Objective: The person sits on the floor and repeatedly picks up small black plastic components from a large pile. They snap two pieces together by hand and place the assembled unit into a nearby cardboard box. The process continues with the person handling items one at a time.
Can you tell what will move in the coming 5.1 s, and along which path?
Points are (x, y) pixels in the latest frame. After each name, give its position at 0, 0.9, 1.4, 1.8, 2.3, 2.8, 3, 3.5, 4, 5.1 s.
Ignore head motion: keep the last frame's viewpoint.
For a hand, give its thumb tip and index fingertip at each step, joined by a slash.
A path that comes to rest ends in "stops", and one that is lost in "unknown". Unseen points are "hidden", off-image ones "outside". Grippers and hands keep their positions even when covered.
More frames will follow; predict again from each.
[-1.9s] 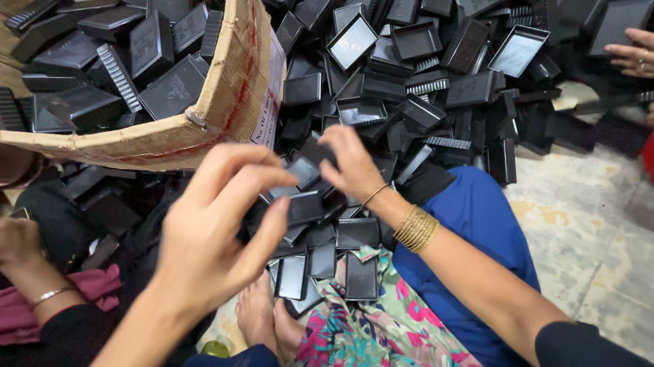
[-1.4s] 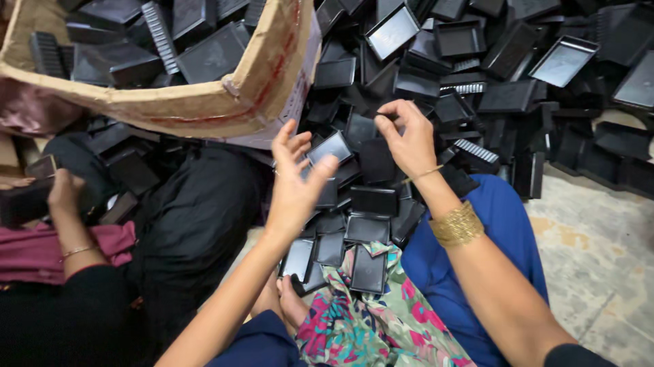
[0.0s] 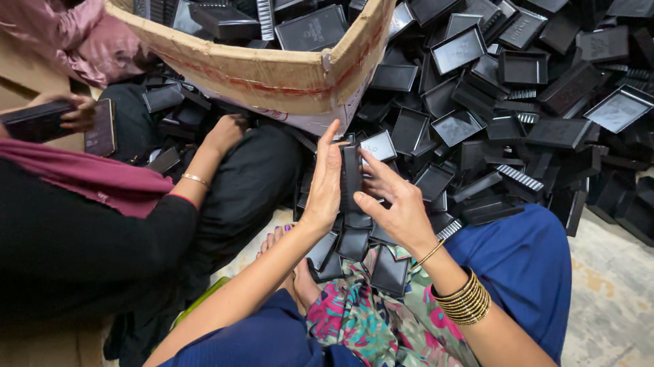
cardboard box with red tape: (261, 61) (261, 61) (261, 61) (263, 63) (239, 49) (307, 22) stops
black ribbed plastic tray: (346, 179) (320, 185) hidden hidden hidden hidden hidden hidden hidden hidden
black plastic lid: (356, 177) (327, 182) hidden hidden hidden hidden hidden hidden hidden hidden
black ribbed plastic tray: hidden hidden hidden hidden hidden (461, 126) (359, 174) (344, 181) (337, 168) (344, 176)
black plastic lid: hidden hidden hidden hidden hidden hidden hidden (450, 106) (359, 170) (353, 177)
left hand: (330, 148)/(336, 121) (287, 156)/(265, 124) (260, 166)/(211, 156) (292, 166)/(268, 140) (239, 140)/(245, 125) (365, 177)/(374, 175) (334, 162)/(347, 161) (326, 155)/(346, 146) (340, 159)/(350, 142) (336, 165)/(347, 144)
right hand: (356, 198)/(364, 153) (330, 193)/(323, 173) (337, 76)/outside (326, 95)/(335, 20) (337, 134)/(339, 79) (446, 152)/(454, 142) (394, 197)/(396, 187) (454, 135)/(460, 133) (355, 197)/(372, 175) (344, 210)/(359, 156)

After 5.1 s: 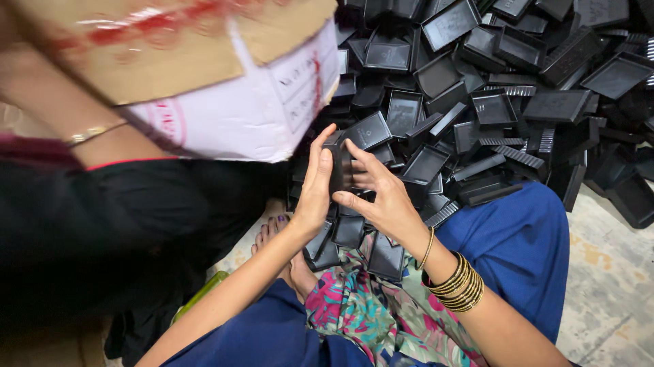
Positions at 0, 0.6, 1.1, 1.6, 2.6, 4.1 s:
black ribbed plastic tray: (334, 163) (318, 183) (305, 195) (301, 215) (319, 221) (324, 218)
black plastic lid: (343, 163) (323, 184) (309, 194) (306, 216) (323, 221) (326, 220)
black ribbed plastic tray: hidden hidden hidden (476, 121) (341, 183) (348, 184)
black plastic lid: hidden hidden hidden hidden (411, 135) (355, 180)
left hand: (324, 152)/(335, 128) (326, 169)/(321, 133) (270, 145)/(315, 163) (306, 154)/(312, 189) (331, 166)/(344, 148) (344, 171)/(342, 170)
right hand: (336, 199)/(348, 141) (340, 205)/(330, 187) (463, 149)/(457, 125) (463, 145)/(480, 130) (418, 139)/(419, 119) (360, 198)/(364, 171)

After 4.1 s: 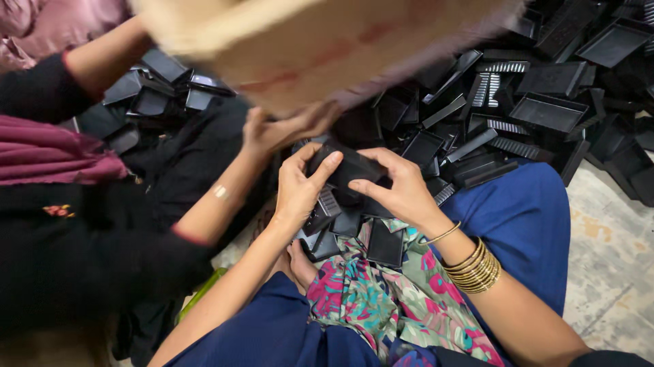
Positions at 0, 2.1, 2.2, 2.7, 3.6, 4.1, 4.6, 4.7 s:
cardboard box with red tape: (327, 46) outside outside outside outside outside hidden hidden
black plastic lid: hidden hidden hidden hidden (432, 73) (404, 98) (337, 181) (336, 179)
left hand: (338, 158)/(336, 158) (215, 145)/(198, 131) (217, 144)/(202, 131) (246, 144)/(241, 135) (287, 139)/(316, 152) (282, 142)/(317, 155) (296, 139)/(324, 145) (294, 139)/(317, 142)
right hand: (356, 184)/(359, 156) outside outside (535, 6)/outside (415, 104)/(425, 91) (415, 108)/(420, 104) (333, 196)/(348, 171) (330, 204)/(345, 173)

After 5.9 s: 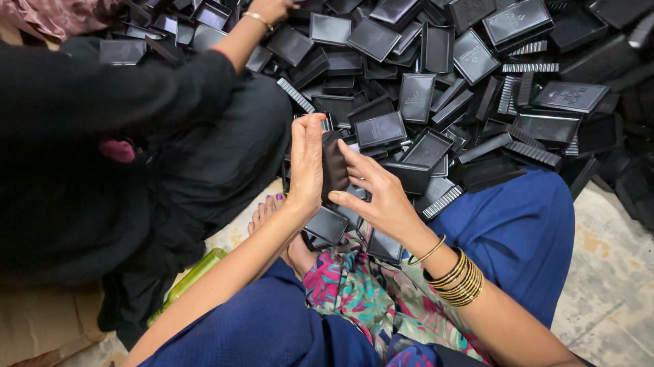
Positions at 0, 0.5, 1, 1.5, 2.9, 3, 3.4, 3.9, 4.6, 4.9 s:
black ribbed plastic tray: (331, 166) (337, 174) (330, 169) (313, 186) (310, 213) (311, 213) (312, 206) (313, 198) (315, 197) (326, 206)
black plastic lid: (336, 166) (340, 174) (335, 171) (318, 186) (314, 214) (316, 214) (317, 207) (318, 198) (320, 198) (330, 206)
black ribbed plastic tray: hidden hidden hidden hidden (514, 91) (545, 89) (368, 152) (324, 146) (329, 146) (339, 156)
black plastic lid: hidden hidden hidden hidden hidden hidden hidden (393, 172) (374, 162) (355, 155)
left hand: (310, 121)/(323, 117) (339, 142)/(309, 160) (337, 144)/(332, 109) (304, 132)/(313, 162) (333, 153)/(346, 174) (337, 153)/(351, 170) (364, 157)/(361, 119) (306, 126)/(335, 137) (310, 130)/(327, 116) (333, 138)/(344, 123)
right hand: (333, 198)/(342, 142) (340, 195)/(346, 165) (354, 185)/(346, 168) (453, 119)/(457, 98) (500, 105)/(524, 108) (520, 101)/(537, 104) (392, 158)/(391, 154) (405, 145)/(417, 139) (366, 182)/(380, 147) (359, 168)/(370, 119)

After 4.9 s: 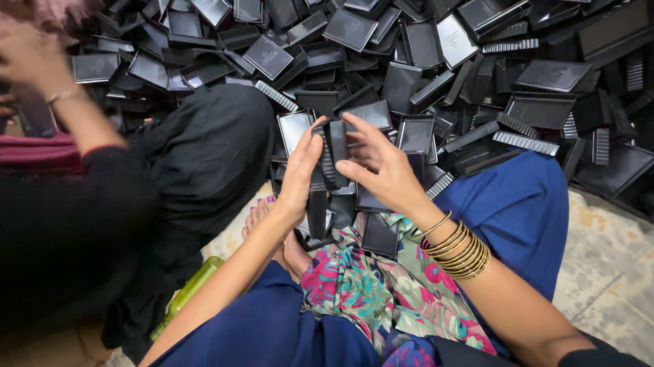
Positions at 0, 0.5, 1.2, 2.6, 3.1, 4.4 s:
black plastic case: hidden hidden hidden hidden (436, 55) (310, 186)
left hand: (316, 138)/(328, 120) (319, 143)/(331, 124) (295, 136)/(307, 142) (289, 142)/(287, 133) (303, 140)/(307, 135) (306, 134)/(342, 141)
right hand: (345, 166)/(352, 115) (339, 180)/(343, 125) (348, 173)/(341, 156) outside (445, 66)/(458, 28) (511, 59)/(543, 31)

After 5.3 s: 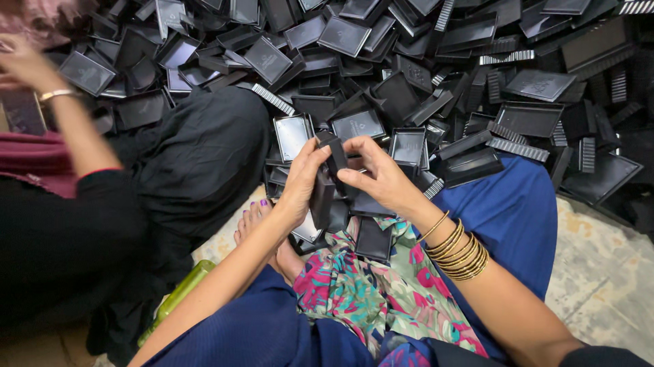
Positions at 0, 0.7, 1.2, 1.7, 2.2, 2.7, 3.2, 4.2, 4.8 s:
black plastic case: (322, 200) (314, 192) (322, 196) (324, 197) (327, 198) (326, 197) (329, 196) (327, 202) (305, 205)
black plastic lid: (339, 163) (346, 147) (333, 156) (336, 153) (340, 152) (337, 155) (340, 156) (334, 160) (331, 162)
left hand: (323, 148)/(329, 150) (306, 139)/(321, 125) (315, 147)/(323, 123) (317, 146)/(323, 119) (320, 145)/(323, 118) (319, 145)/(326, 117) (325, 149)/(327, 118) (319, 150)/(329, 120) (325, 153)/(319, 147)
right hand: (345, 173)/(342, 150) (353, 166)/(354, 136) (332, 186)/(343, 129) (332, 183)/(346, 125) (336, 183)/(352, 123) (336, 187)/(346, 126) (337, 187)/(349, 127) (336, 192)/(344, 127) (347, 179)/(351, 159)

